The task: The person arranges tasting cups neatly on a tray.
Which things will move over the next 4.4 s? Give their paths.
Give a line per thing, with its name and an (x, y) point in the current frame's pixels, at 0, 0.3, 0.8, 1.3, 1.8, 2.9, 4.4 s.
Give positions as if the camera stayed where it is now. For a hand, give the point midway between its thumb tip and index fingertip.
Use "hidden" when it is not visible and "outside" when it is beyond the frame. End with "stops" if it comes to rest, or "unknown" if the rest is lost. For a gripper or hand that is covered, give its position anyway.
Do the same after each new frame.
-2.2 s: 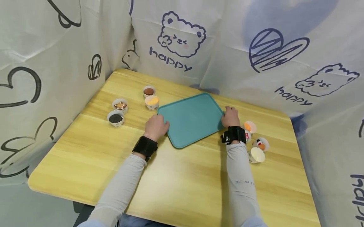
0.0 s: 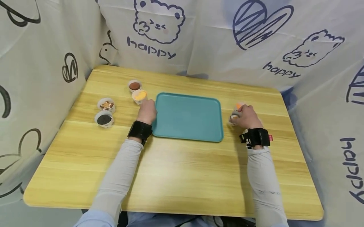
cup with white and orange square piece: (234, 117) (231, 118) (230, 117) (197, 101) (169, 100) stops
right hand: (233, 116) (230, 115) (228, 115) (194, 99) (165, 99) (221, 93) (236, 108)

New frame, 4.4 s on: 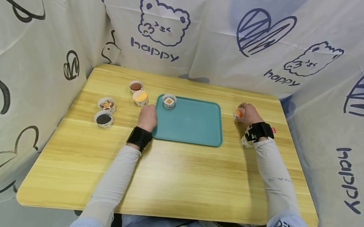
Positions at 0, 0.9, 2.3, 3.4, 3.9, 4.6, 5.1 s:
pinkish cup with orange food: (240, 113) (226, 99) (188, 98) (182, 102) stops
right hand: (236, 113) (222, 99) (183, 98) (177, 102) (191, 100) (222, 106) (238, 113)

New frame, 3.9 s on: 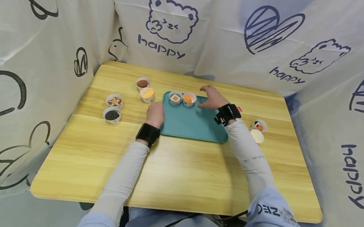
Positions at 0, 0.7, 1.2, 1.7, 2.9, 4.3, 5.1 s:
cup with black, white and orange food: (259, 127) (259, 127) (259, 127) (259, 127) (262, 123) (226, 104) (205, 101)
right hand: (198, 97) (228, 104) (244, 110) (256, 117) (255, 122) (222, 102) (200, 99)

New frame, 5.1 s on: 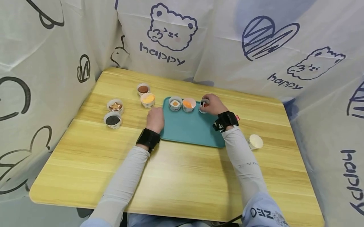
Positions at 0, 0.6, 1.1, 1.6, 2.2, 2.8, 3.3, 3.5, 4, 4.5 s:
cup with cream-colored food: (255, 143) (255, 143) (255, 143) (255, 143) (255, 143) (255, 143) (258, 141) (258, 140) (257, 139) (250, 131)
right hand: (199, 104) (195, 105) (204, 106) (221, 113) (235, 123) (247, 132) (251, 137) (251, 139) (251, 137) (244, 130)

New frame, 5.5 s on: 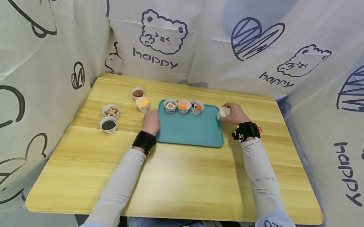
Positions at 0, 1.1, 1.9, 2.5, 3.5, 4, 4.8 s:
cup with cream-colored food: (224, 113) (209, 109) stops
left hand: (155, 117) (154, 117) (154, 117) (152, 117) (141, 98) (143, 104) (147, 108)
right hand: (220, 113) (205, 109) (220, 126) (219, 133) stops

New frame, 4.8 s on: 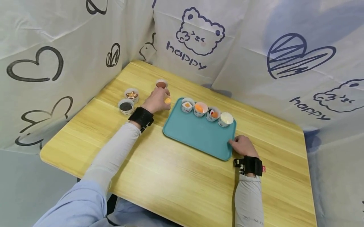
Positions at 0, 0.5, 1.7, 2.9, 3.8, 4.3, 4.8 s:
cup with yellow food: (166, 102) (177, 110) (186, 118) stops
cup with black food: (126, 107) (126, 107) (126, 107) (126, 107) (131, 109) (133, 110) (134, 111)
left hand: (168, 101) (178, 110) (188, 117) (134, 107) (131, 106) (134, 106) (137, 109)

